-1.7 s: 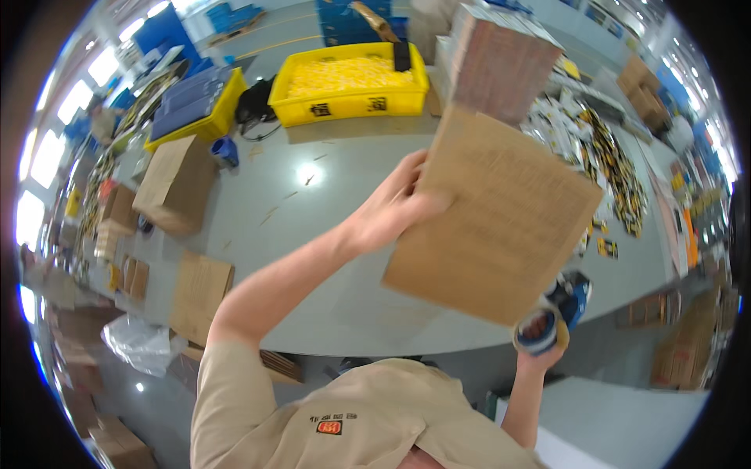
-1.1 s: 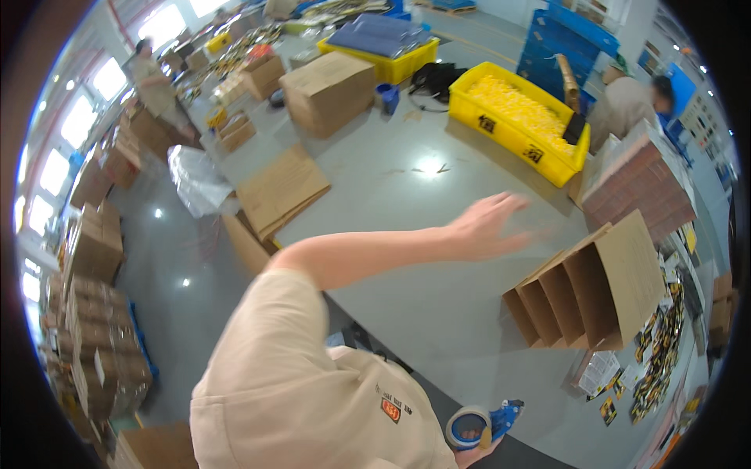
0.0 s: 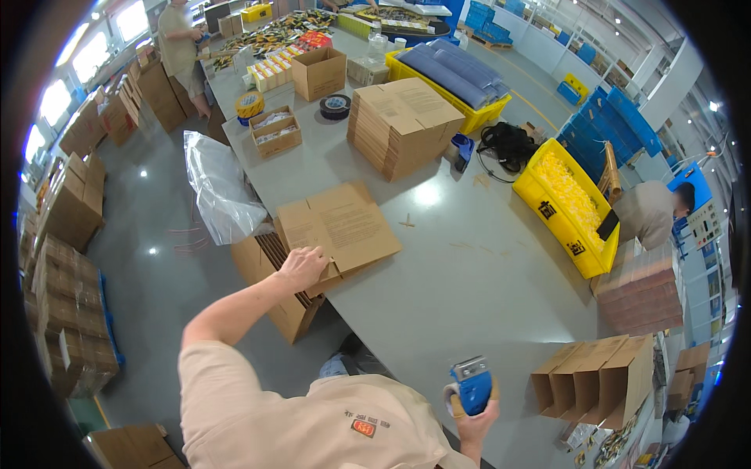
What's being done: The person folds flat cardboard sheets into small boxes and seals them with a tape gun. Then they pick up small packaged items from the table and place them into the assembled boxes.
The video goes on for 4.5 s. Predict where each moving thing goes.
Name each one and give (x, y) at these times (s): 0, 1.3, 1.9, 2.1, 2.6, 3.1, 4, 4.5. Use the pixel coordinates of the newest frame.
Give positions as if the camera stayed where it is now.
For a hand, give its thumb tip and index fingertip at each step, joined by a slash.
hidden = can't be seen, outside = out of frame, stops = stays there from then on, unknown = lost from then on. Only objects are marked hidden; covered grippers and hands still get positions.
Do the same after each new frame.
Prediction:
blue tape gun: (471, 387) (541, 401) (463, 367) (538, 359) (523, 358) (493, 386) (490, 392) (478, 406)
small brown cardboard box: (338, 234) (478, 379) (485, 367) (469, 371) (472, 365) (478, 346) (451, 352) (453, 357)
left hand: (320, 270)/(323, 262) (461, 356)/(462, 347) (438, 343)/(456, 333) (432, 355)/(443, 340) (444, 343)/(449, 317) (473, 326)/(466, 303) (425, 307)/(412, 322) (426, 303)/(415, 298)
right hand: (451, 397)/(490, 379) (523, 414)/(561, 398) (453, 394)/(480, 348) (515, 375)/(555, 354) (510, 373)/(543, 350) (482, 404)/(512, 366) (495, 414)/(513, 373) (476, 411)/(482, 399)

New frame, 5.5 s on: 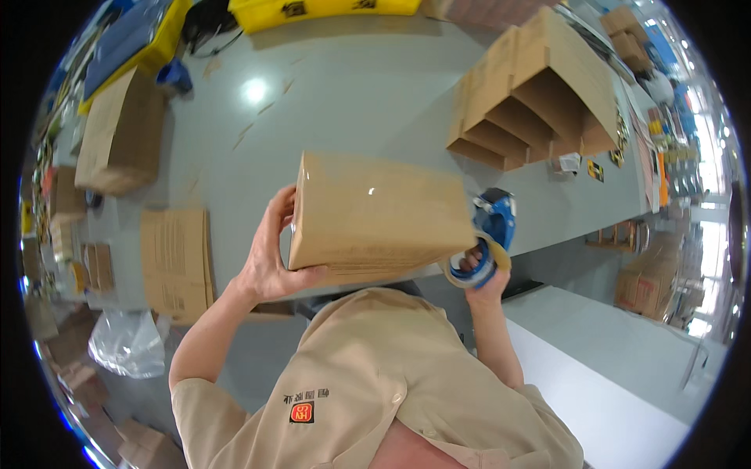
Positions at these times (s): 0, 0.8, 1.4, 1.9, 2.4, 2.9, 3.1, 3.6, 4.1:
blue tape gun: (485, 238) (501, 285) (427, 247) (333, 266) (330, 272) (332, 276) (333, 278) (334, 279) (373, 177)
small brown cardboard box: (381, 217) (598, 64) (602, 73) stops
small brown cardboard box: (176, 264) (176, 264) (183, 279) (181, 284) (180, 282) (181, 283) (181, 284) (182, 281) (167, 317)
left hand: (324, 265)/(307, 183) outside (219, 309)/(187, 308) (221, 312)/(205, 310) (214, 314)/(201, 309) (212, 316)/(200, 308) (210, 316)/(200, 309) (212, 312)/(201, 308) (197, 350)/(192, 343)
right hand: (496, 246)/(482, 244) (514, 291)/(503, 289) (433, 251)/(437, 227) (331, 288)/(331, 234) (328, 295)/(331, 241) (327, 300)/(334, 244) (328, 302)/(335, 246) (333, 302)/(336, 249) (367, 194)/(390, 159)

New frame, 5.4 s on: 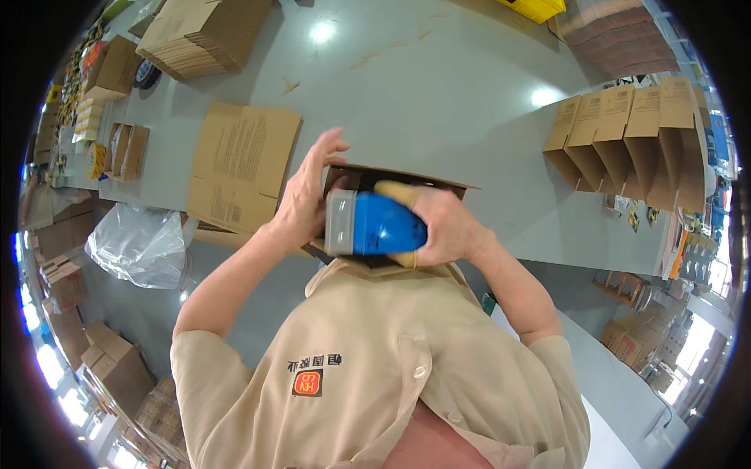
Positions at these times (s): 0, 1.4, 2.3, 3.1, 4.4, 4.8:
blue tape gun: (375, 223) (446, 210) (488, 223) (503, 205) (465, 211) (444, 210)
small brown cardboard box: (393, 205) (349, 201) (400, 204) (386, 154) (524, 96) (524, 96)
left hand: (346, 185)/(348, 146) (382, 173)/(396, 192) (341, 174)/(336, 186) (355, 148)/(340, 124) (267, 207)/(227, 190) (263, 207)/(248, 194)
right hand: (401, 252)/(389, 193) (453, 239)/(453, 174) (494, 237)/(488, 205) (512, 210)/(514, 196) (457, 223)/(477, 197) (434, 228)/(457, 195)

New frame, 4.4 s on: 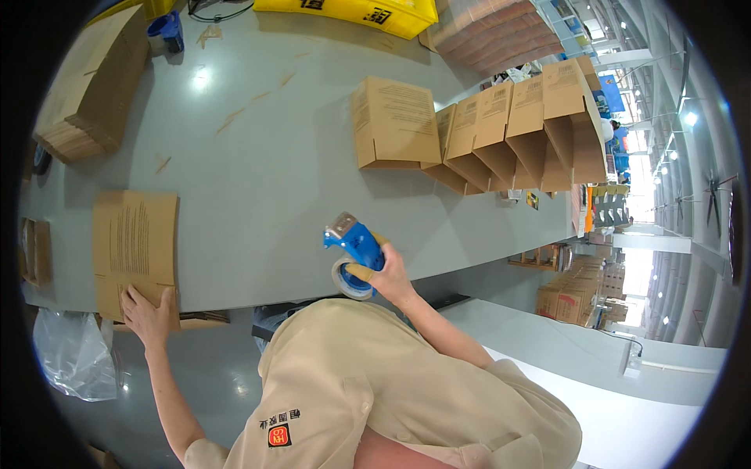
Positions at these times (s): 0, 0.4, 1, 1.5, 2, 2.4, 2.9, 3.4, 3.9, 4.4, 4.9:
blue tape gun: (356, 254) (334, 262) (375, 168) (465, 216) (427, 243) (380, 216) (373, 269) (319, 279) (395, 256) (429, 237) (384, 246)
small brown cardboard box: (136, 256) (135, 254) (303, 294) (315, 276) (306, 291) (316, 280) (308, 287) (274, 282) (315, 274) (313, 270) (297, 267)
left hand: (169, 294)/(129, 285) (166, 295)/(149, 284) (228, 296)/(231, 272) (275, 251)/(256, 231) (267, 275)/(265, 263) (276, 279)/(257, 246) (269, 251)/(284, 242) (210, 267)/(233, 288) (243, 258)/(243, 271) (184, 246)/(192, 232) (259, 306)/(253, 247)
right hand: (351, 270)/(365, 237) (329, 282)/(344, 242) (376, 174)/(393, 160) (441, 230)/(451, 193) (395, 270)/(380, 226) (380, 249)/(401, 183) (385, 291)/(372, 234) (359, 301)/(330, 247) (407, 270)/(391, 239) (419, 237)/(416, 230) (401, 244)/(398, 238)

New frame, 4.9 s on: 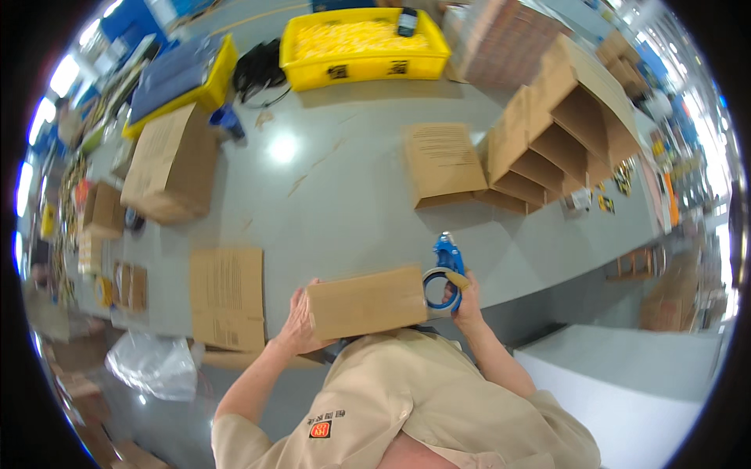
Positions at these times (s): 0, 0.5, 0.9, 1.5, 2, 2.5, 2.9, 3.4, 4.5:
blue tape gun: (445, 277) (512, 306) (525, 318) (472, 259) (358, 280) (410, 175) (375, 220) (404, 292) (384, 300)
small brown cardboard box: (366, 301) (656, 124) (624, 91) (613, 74) stops
small brown cardboard box: (227, 297) (227, 297) (226, 295) (226, 292) (227, 296) (287, 311) (341, 300) (347, 322) (311, 312)
left hand: (332, 335)/(324, 284) (566, 16)/(543, 26) (582, 21)/(544, 13) (269, 311)/(232, 303) (264, 330)/(244, 321) (272, 348)/(273, 337) (295, 292)/(284, 278) (332, 316)/(325, 307) (330, 289)/(344, 292)
right hand: (459, 272)/(459, 268) (526, 308)/(519, 308) (535, 322)/(530, 320) (477, 260)/(477, 258) (358, 286)/(362, 257) (410, 186)/(421, 177) (382, 227)/(398, 214) (413, 318)/(408, 248) (409, 316)/(380, 269)

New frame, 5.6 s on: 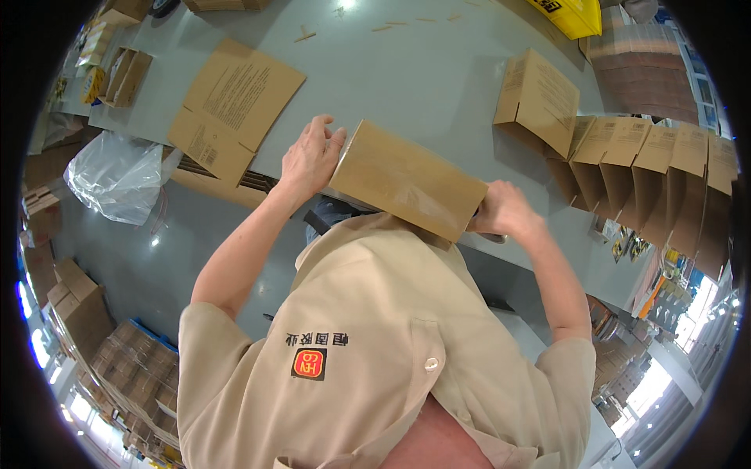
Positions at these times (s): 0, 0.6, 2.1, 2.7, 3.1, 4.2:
blue tape gun: (482, 218) (503, 221) (458, 175) (446, 144) (488, 81) (430, 200)
small brown cardboard box: (407, 182) (408, 184) (563, 93) stops
small brown cardboard box: (236, 109) (236, 109) (235, 106) (229, 106) (358, 162) (342, 190)
left hand: (340, 129)/(330, 126) (332, 164)/(324, 106) (259, 173)/(227, 138) (229, 162)/(226, 148) (280, 142)/(288, 116) (317, 163)/(315, 140)
right hand: (481, 231)/(486, 210) (506, 218)/(506, 217) (464, 181)/(473, 163) (437, 150)/(477, 118) (498, 87)/(505, 91) (437, 224)/(453, 137)

